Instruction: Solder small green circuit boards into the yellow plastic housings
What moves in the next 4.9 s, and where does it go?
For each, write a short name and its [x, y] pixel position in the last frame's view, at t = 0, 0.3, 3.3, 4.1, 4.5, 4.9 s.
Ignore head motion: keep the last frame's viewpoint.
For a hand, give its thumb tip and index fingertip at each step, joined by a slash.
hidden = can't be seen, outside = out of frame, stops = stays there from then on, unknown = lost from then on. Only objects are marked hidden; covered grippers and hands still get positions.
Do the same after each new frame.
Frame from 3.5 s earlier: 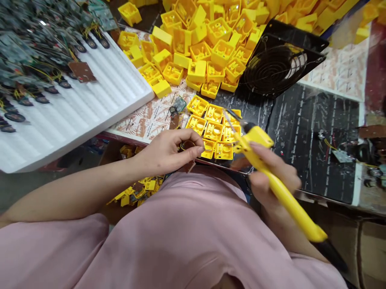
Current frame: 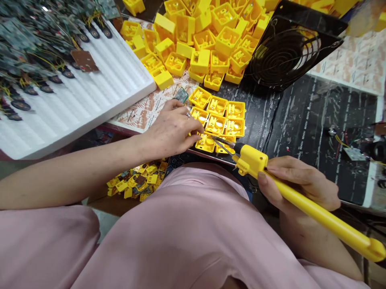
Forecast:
yellow soldering gun: [274, 181] [267, 178] [276, 128] [302, 139] [342, 150] [267, 156]
small green and brown wired circuit board: [85, 60] [85, 60] [233, 129] hidden hidden hidden
left hand: [198, 133]/[194, 138] [197, 130]/[193, 136] [239, 119]/[237, 118] [211, 114]/[212, 117] [204, 116]/[202, 120] [205, 116]/[201, 121]
right hand: [252, 173]/[263, 170] [246, 167]/[255, 159] [239, 138]/[238, 135] [269, 156]/[277, 137] [324, 147]/[341, 119] [246, 151]/[257, 150]

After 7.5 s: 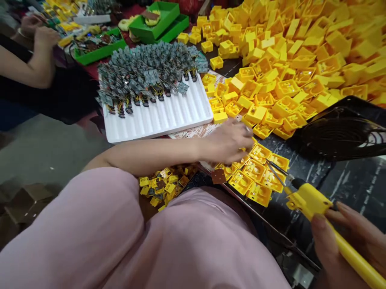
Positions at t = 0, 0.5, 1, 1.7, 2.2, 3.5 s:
yellow soldering gun: hidden hidden [354, 204] [325, 200] outside hidden
small green and brown wired circuit board: [182, 88] [179, 68] [274, 168] [282, 180] hidden hidden
left hand: [240, 146]/[239, 146] [188, 63]/[179, 67] [289, 167]/[274, 158] [308, 167]/[293, 170] [248, 145]/[245, 146] [250, 142]/[248, 144]

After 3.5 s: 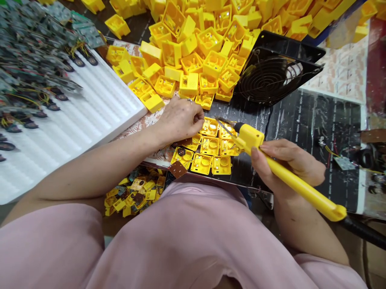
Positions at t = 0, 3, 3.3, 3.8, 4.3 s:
yellow soldering gun: hidden [301, 167] [300, 164] [312, 181] [301, 210]
small green and brown wired circuit board: hidden [225, 147] [256, 158] [194, 174] hidden
left hand: [198, 119]/[198, 121] [234, 141]/[238, 146] [247, 140]/[245, 140] [230, 155]/[229, 154] [208, 155]/[205, 156]

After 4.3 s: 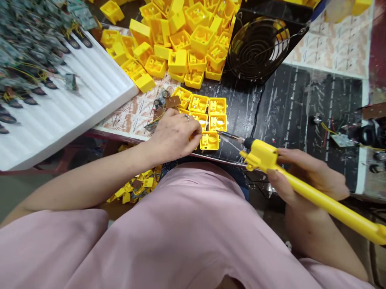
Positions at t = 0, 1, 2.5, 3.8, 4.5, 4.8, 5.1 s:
yellow soldering gun: [283, 174] [275, 169] hidden [269, 114] [261, 132] [258, 113] [250, 116]
small green and brown wired circuit board: [71, 82] [71, 82] [71, 82] [193, 111] [221, 131] [174, 129] hidden
left hand: [197, 132]/[195, 135] [199, 132]/[195, 137] [203, 142]/[200, 145] [201, 100]/[198, 93] [235, 104]/[236, 113] [206, 109]/[207, 114] [198, 118]/[200, 121]
right hand: [264, 168]/[279, 153] [252, 163]/[261, 156] unknown

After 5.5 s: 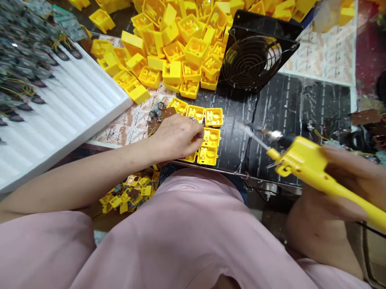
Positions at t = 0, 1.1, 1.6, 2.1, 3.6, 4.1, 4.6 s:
yellow soldering gun: [323, 177] [289, 171] [283, 169] [278, 166] hidden hidden [280, 133]
left hand: [198, 136]/[196, 139] [199, 138]/[195, 140] [203, 137]/[198, 136] [199, 125]/[199, 131] [206, 129]/[207, 130] unknown
right hand: [315, 188]/[330, 151] [274, 167]/[267, 169] [258, 167]/[275, 161] [261, 161]/[273, 143] unknown

